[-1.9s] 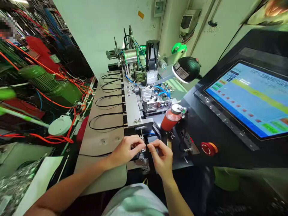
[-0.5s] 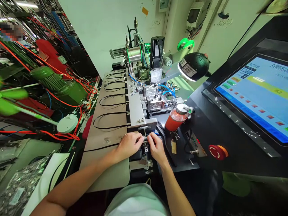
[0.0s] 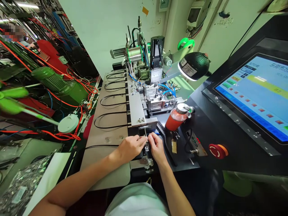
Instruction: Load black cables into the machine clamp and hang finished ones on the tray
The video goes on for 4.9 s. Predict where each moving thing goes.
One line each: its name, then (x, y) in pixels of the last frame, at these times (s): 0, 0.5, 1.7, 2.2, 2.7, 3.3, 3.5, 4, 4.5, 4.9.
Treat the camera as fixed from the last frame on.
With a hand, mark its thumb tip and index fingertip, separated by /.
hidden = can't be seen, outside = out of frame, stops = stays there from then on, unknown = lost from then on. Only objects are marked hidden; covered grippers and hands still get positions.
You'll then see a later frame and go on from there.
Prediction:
black cable: (88, 148) (87, 145) (99, 134) hidden hidden (91, 127) (93, 141) (92, 143) (92, 141) (91, 140)
left hand: (142, 142)/(146, 140) (138, 139)/(138, 141) (116, 133)/(117, 138) unknown
right hand: (149, 135)/(150, 142) (154, 140)/(148, 140) (171, 144)/(166, 143) (163, 142)/(159, 146) (161, 145)/(157, 149) (148, 151)/(150, 158) (151, 145)/(151, 151) (159, 140)/(156, 145) (157, 138)/(155, 145) (148, 134)/(150, 142)

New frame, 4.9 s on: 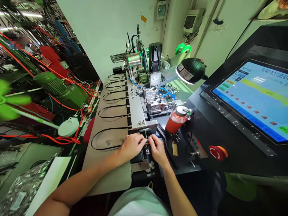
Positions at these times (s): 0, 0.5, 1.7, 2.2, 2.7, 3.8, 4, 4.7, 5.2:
black cable: (92, 144) (90, 141) (91, 143) (95, 127) stops
black cable: hidden hidden hidden hidden hidden (97, 144) (94, 146) (83, 156) (84, 156)
left hand: (144, 140)/(144, 144) (142, 144)/(145, 144) (138, 143)/(137, 145) (76, 137)/(76, 138) (65, 150)/(62, 148) (147, 162)/(145, 168) (147, 149)/(146, 155) (142, 140)/(142, 146) (143, 140)/(143, 145)
right hand: (149, 137)/(151, 145) (152, 137)/(152, 145) (163, 143)/(158, 143) unknown

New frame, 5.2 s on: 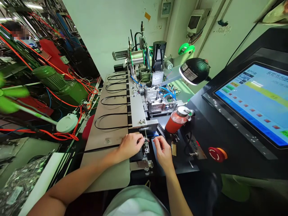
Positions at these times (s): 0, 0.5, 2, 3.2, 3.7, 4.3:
black cable: (83, 152) (84, 152) (84, 152) hidden hidden (91, 141)
left hand: (143, 138)/(143, 144) (143, 138)/(142, 145) (142, 144)/(146, 142) unknown
right hand: (155, 139)/(154, 145) (154, 139)/(153, 145) (149, 136)/(151, 144) (168, 148)/(161, 148) (162, 146)/(155, 147) (162, 147)/(156, 147)

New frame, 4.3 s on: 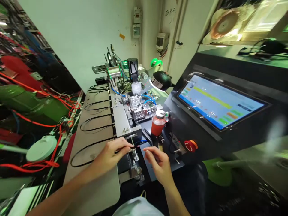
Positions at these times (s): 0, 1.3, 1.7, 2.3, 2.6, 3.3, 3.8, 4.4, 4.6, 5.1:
black cable: (71, 162) (80, 172) (75, 168) (75, 168) (75, 167) (75, 166) (69, 164) (75, 164) (74, 164) (77, 144)
left hand: (128, 147)/(130, 149) (134, 150)/(134, 156) (129, 147)/(130, 154) (130, 147)/(131, 153) (129, 147)/(131, 153) (130, 148)/(131, 152) (129, 153)/(134, 149) (127, 151)/(126, 153) (126, 150)/(126, 152) (12, 151)/(25, 146)
right hand: (146, 152)/(142, 152) (140, 150)/(137, 156) (145, 146)/(142, 151) (138, 144)/(137, 151) (138, 148)/(132, 148) (135, 144)/(138, 151) (136, 144)/(139, 152) (145, 146)/(140, 147) (155, 139)/(156, 133) unknown

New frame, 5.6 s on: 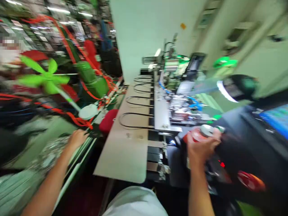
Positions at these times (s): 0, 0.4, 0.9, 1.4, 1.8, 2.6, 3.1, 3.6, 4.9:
black cable: hidden hidden hidden hidden (119, 141) (121, 142) (115, 144) (114, 144) (111, 142)
bottle of red drink with silver lid: (200, 136) (225, 143) (199, 133) (198, 130) (202, 131) stops
left hand: (93, 129)/(91, 130) (94, 132)/(90, 137) unknown
right hand: (187, 132)/(213, 129) (210, 143)/(265, 154) (195, 130)/(214, 124) (190, 127)/(210, 119) (191, 150)/(187, 153) (180, 152)/(178, 157) (184, 150)/(180, 154) (178, 146)/(175, 153) (178, 150)/(172, 147)

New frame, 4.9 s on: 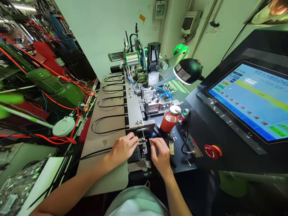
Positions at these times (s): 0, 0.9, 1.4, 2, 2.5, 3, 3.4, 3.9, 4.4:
black cable: (79, 161) (74, 162) (73, 153) (73, 138) (88, 147) (93, 154) (85, 139) (93, 156) (89, 149)
left hand: (137, 142)/(136, 144) (130, 139)/(129, 141) unknown
right hand: (153, 143)/(147, 142) (162, 147)/(156, 146) (164, 146)/(160, 146) (157, 146)/(153, 150) (151, 145)/(149, 148) (154, 147)/(151, 148) (150, 150)/(150, 157) (154, 148)/(152, 151) (157, 144)/(154, 147)

